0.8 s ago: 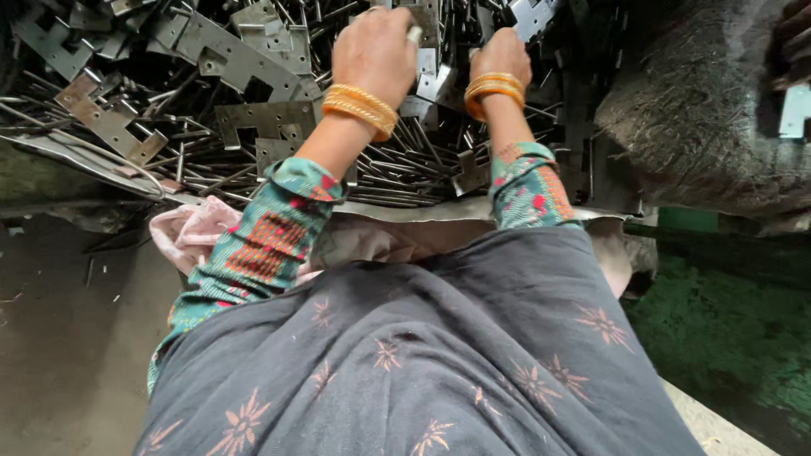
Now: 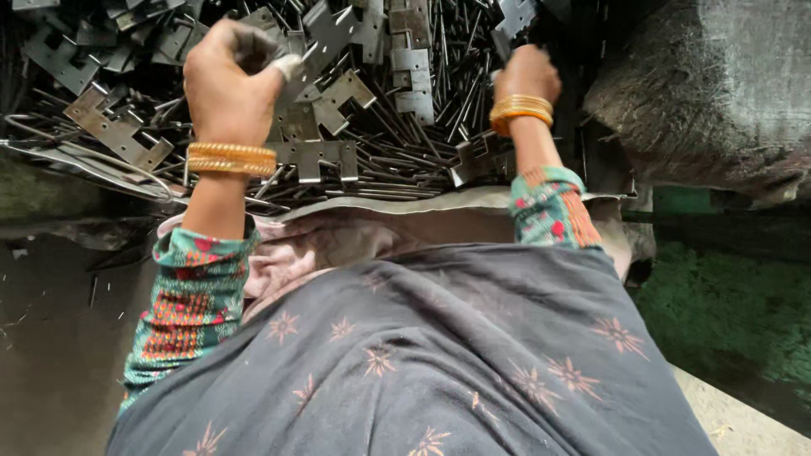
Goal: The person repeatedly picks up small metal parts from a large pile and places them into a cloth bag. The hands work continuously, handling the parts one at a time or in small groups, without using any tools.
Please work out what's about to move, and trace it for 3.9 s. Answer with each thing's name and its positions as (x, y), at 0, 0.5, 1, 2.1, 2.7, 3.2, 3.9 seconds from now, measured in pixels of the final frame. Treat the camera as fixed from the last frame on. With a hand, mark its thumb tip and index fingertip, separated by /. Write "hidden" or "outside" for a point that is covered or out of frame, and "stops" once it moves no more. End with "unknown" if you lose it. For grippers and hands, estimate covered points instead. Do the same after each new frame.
grey notched hinge plate: (317, 46) (467, 103) hidden hidden hidden hidden hidden
bunch of steel hinge plates: (504, 46) (514, 103) (501, 120) (502, 130) (490, 111) (540, 120) (500, 112)
shiny silver hinge plate: (413, 85) (413, 85) (413, 85) (413, 85) (413, 85) (469, 25) (501, 127)
dark brownish hinge plate: (291, 123) (291, 123) (291, 123) (425, 156) hidden hidden hidden
left hand: (291, 58)/(270, 45) (459, 78)/(459, 65) (462, 151)/(461, 137) (445, 142)/(432, 135) (403, 40)/(387, 38) (462, 60)/(444, 43) (483, 164)/(491, 153)
right hand: (499, 72)/(517, 66) (554, 76)/(527, 67) (512, 92)/(503, 77) (477, 120)/(466, 110) (473, 112)/(478, 105) (551, 101)/(545, 94) (498, 106)/(485, 106)

